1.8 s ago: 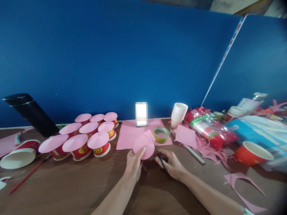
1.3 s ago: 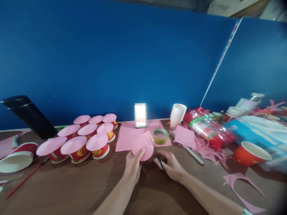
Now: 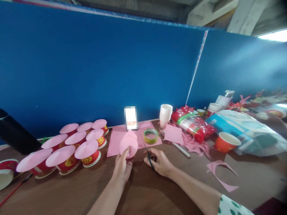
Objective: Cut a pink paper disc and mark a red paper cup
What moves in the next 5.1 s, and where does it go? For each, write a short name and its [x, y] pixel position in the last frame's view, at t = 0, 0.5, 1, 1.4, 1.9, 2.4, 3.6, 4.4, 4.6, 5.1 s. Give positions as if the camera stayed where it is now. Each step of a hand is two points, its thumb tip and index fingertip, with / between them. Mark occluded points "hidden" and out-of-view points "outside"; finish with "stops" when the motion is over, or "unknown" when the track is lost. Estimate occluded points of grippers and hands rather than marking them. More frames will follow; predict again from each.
right hand: [144, 161]/[145, 156] [146, 153]/[147, 153] [145, 154]/[146, 152] [145, 152]/[147, 152] [145, 154]/[146, 152] [146, 155]/[146, 153] [146, 159]/[146, 153] [148, 159]/[147, 150] [149, 158]/[149, 143] [147, 157]/[148, 154]

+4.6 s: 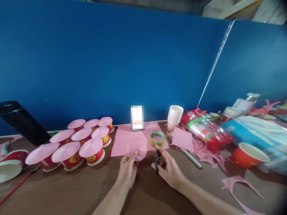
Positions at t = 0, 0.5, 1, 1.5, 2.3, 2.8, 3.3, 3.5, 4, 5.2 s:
pink paper disc with backing paper: [136, 149] [136, 149] [135, 149] [134, 148] [134, 149] [134, 150] [134, 150] [134, 150] [145, 156] [145, 158]
black-handled scissors: [157, 155] [157, 158] [156, 159] [155, 162] [154, 161] [153, 160] [154, 161] [153, 161] [164, 148] [161, 151]
left hand: [139, 152]/[137, 153] [139, 151]/[137, 149] [138, 151]/[135, 150] [136, 150]/[134, 148] [136, 150]/[134, 152] [136, 151]/[134, 152] [136, 151]/[134, 150] [137, 151]/[135, 147] [147, 157]/[144, 147] [147, 159]/[147, 149]
right hand: [155, 164]/[155, 147] [153, 163]/[154, 159] [152, 164]/[150, 156] [152, 167]/[149, 159] [151, 167]/[148, 158] [151, 166]/[149, 158] [152, 169]/[148, 160] [152, 168]/[148, 160] [158, 155]/[159, 145] [156, 157]/[157, 144]

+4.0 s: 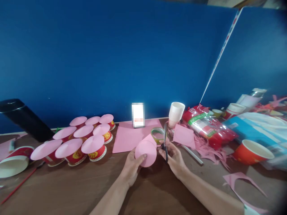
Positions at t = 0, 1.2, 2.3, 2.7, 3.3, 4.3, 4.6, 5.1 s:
pink paper disc with backing paper: [146, 153] [146, 155] [133, 145] [136, 146] [139, 148] [141, 150] stops
black-handled scissors: [165, 145] [162, 148] [154, 159] [155, 158] stops
left hand: [147, 154]/[144, 144] [147, 155]/[148, 146] [136, 147]/[135, 145] [137, 147]/[137, 146] [141, 148]/[142, 146] [143, 150]/[144, 148] stops
right hand: [159, 152]/[159, 142] [157, 154]/[157, 141] [153, 165]/[149, 159] [153, 164]/[149, 158] [154, 161]/[151, 156] stops

